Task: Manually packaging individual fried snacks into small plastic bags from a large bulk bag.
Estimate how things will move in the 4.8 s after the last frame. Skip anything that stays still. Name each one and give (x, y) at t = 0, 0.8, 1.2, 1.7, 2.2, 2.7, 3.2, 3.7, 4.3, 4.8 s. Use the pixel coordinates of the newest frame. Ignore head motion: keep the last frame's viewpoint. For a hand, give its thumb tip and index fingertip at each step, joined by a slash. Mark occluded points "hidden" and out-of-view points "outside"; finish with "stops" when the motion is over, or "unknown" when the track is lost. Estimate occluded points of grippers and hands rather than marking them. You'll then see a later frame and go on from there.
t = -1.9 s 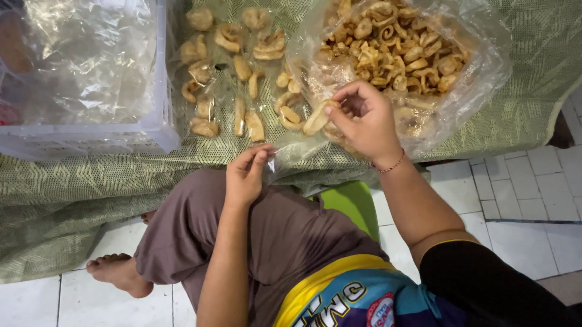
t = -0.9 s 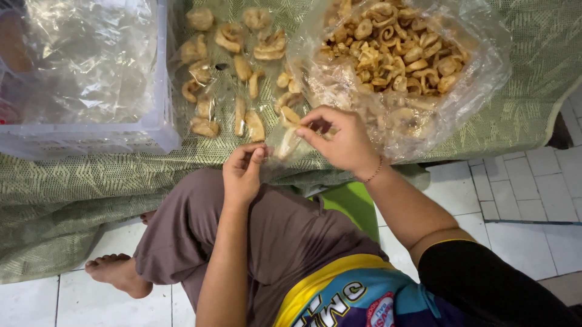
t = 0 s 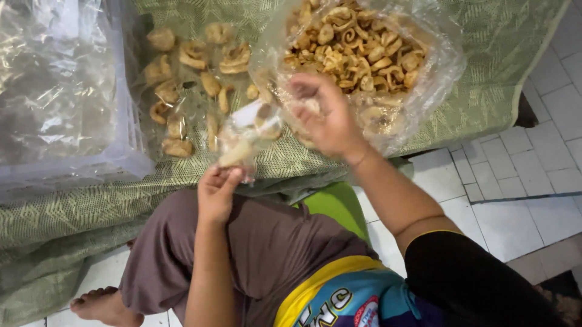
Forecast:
small clear plastic bag: (244, 138) (229, 152) (222, 157) (225, 156) (235, 152) (236, 167) (237, 166) (222, 149) (238, 4) (247, 22)
long pale fried snack: (235, 153) (215, 161) (211, 165) (208, 167) (216, 167) (214, 177) (206, 178) (208, 164) hidden hidden
round fried snack: hidden hidden (326, 17) (330, 36) (261, 141) (243, 169) (228, 168) (218, 152) (234, 6) hidden
left hand: (237, 170)/(232, 164) (223, 172)/(223, 160) (213, 168)/(219, 164) (213, 168)/(219, 168) (219, 166)/(218, 163) (222, 163)/(218, 162) (232, 174)/(215, 162) (200, 172)/(205, 157) (250, 175)/(248, 166) (248, 177)/(248, 170)
right hand: (289, 102)/(289, 80) (332, 18)/(342, 3) (322, 45)/(320, 35) (333, 36)/(332, 32) (269, 150)/(265, 123) (256, 152)/(237, 154) (247, 180)/(234, 160) (229, 148)/(223, 122) outside (155, 46)/(155, 37)

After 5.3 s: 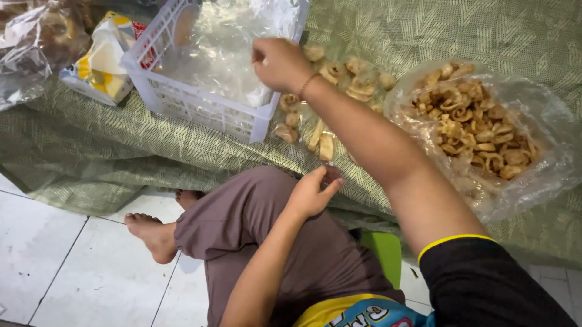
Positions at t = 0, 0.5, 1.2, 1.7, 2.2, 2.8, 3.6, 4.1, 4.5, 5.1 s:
small clear plastic bag: (252, 73) (337, 146) (341, 168) (353, 167) (337, 172) (331, 170) (333, 170) (334, 169) (335, 170) (330, 169)
curved fried snack: hidden hidden hidden hidden hidden hidden hidden (452, 87) (479, 97) (496, 127)
left hand: (342, 180)/(339, 176) (287, 157)/(300, 141) (309, 158)/(311, 151) (317, 166)/(315, 161) (310, 169)/(313, 140) (301, 161)/(300, 146) (311, 166)/(309, 147) (313, 164)/(311, 147) (311, 164)/(311, 146) (304, 164)/(309, 147)
right hand: (258, 62)/(254, 67) (350, 146)/(353, 140) (353, 188)/(358, 171) (388, 169)/(380, 170) (359, 193)/(353, 187) (357, 193)/(357, 173) (445, 132)/(452, 111) (445, 96)/(469, 75) (467, 105)/(474, 93) (483, 135)/(502, 126)

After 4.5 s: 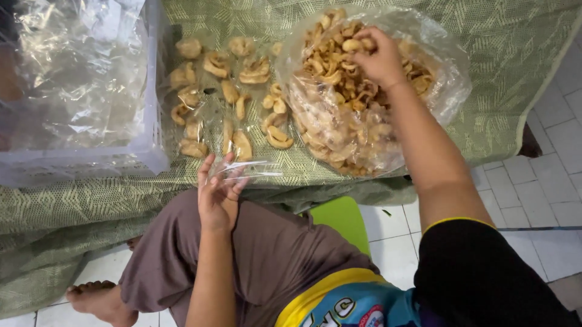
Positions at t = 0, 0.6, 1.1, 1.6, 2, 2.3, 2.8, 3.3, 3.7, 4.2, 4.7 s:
small clear plastic bag: (247, 172) (240, 174) (234, 170) (232, 172) (237, 171) (236, 180) (236, 176) (237, 176) (239, 172) (227, 180) (235, 175)
curved fried snack: (356, 45) (375, 74) (268, 168) (267, 162) (223, 164) (222, 169) (225, 170) (225, 169) (228, 166) (219, 181) (219, 169)
short golden fried snack: hidden hidden hidden hidden hidden hidden (382, 60) (302, 136) (252, 181) (230, 189) (230, 181)
left hand: (217, 179)/(214, 157) (208, 181)/(210, 159) (205, 182)/(201, 161) (219, 184)/(198, 161) (210, 179)/(195, 158) (206, 178)/(201, 157) (212, 177)/(206, 158) (210, 175)/(204, 157) (219, 175)/(205, 157) (193, 176)/(198, 154) (208, 178)/(206, 159)
right hand: (349, 57)/(352, 42) (367, 86)/(380, 70) (275, 167)/(270, 159) (277, 161)/(277, 156) (271, 195)/(250, 178) (329, 98)/(329, 89) (381, 72)/(386, 62) (315, 137)/(316, 126) (273, 175)/(264, 179) (290, 137)/(287, 125) (358, 90)/(359, 86)

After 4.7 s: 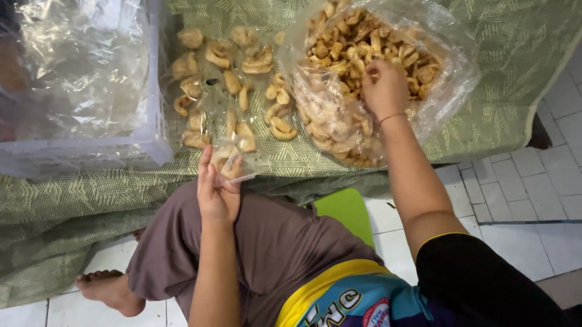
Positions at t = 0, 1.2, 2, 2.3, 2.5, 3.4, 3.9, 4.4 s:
small clear plastic bag: (238, 163) (245, 157) (225, 8) (226, 16) (226, 22) stops
curved fried snack: (223, 157) (234, 154) hidden hidden hidden hidden hidden hidden
short golden fried snack: (234, 169) (243, 160) hidden hidden hidden hidden hidden hidden
small clear plastic bag: hidden hidden hidden hidden hidden (151, 74) (257, 153) (247, 164)
left hand: (212, 166)/(209, 147) (202, 166)/(218, 146) (310, 246)/(312, 238) (309, 244)/(310, 234) (309, 246)/(310, 236) (310, 237)/(310, 229) (243, 163)/(238, 157) (239, 165)/(231, 168)
right hand: (363, 76)/(364, 73) (266, 147)/(250, 135) outside/(229, 3) (170, 4)/outside (88, 66)/(95, 48) (171, 80)/(155, 44) (271, 147)/(272, 129) (282, 159)/(277, 151)

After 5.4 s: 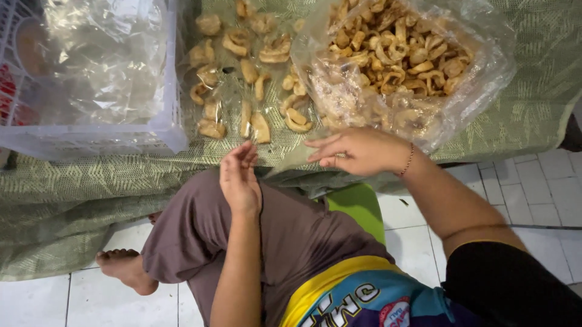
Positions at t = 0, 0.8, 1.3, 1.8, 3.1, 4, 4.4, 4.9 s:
small clear plastic bag: (284, 159) (298, 169) (290, 156) (298, 150) (300, 157) (292, 162) (285, 168) (271, 159)
broad pale fried snack: hidden hidden hidden hidden (331, 131) (290, 169) (280, 176) (262, 164)
left hand: (232, 158)/(243, 150) (280, 164)/(282, 162) (277, 164)/(279, 161) (283, 162)/(286, 160) (283, 165)/(288, 161) (272, 164)/(277, 160) (252, 164)/(271, 149) (235, 158)/(251, 149)
right hand: (314, 162)/(305, 163) (311, 185)/(309, 182) (391, 40)/(384, 39) (357, 9)/outside (351, 119)/(339, 111) (306, 160)/(297, 148) (303, 165)/(301, 168) (374, 88)/(371, 80)

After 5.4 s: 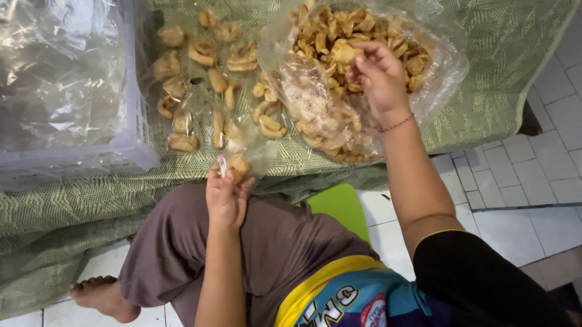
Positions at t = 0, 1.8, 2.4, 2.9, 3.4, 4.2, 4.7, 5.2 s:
small clear plastic bag: (246, 161) hidden (240, 30) stops
broad pale fried snack: (238, 167) hidden (232, 30) stops
round golden fried snack: (345, 53) hidden (248, 25) stops
small clear plastic bag: hidden hidden hidden hidden hidden (63, 81) (57, 56) (82, 43)
left hand: (230, 172)/(222, 156) (237, 170)/(239, 158) (240, 170)/(242, 157) (244, 168)/(243, 160) (244, 170)/(242, 162) (245, 170)/(241, 164) (243, 170)/(241, 163) (238, 171)/(239, 160)

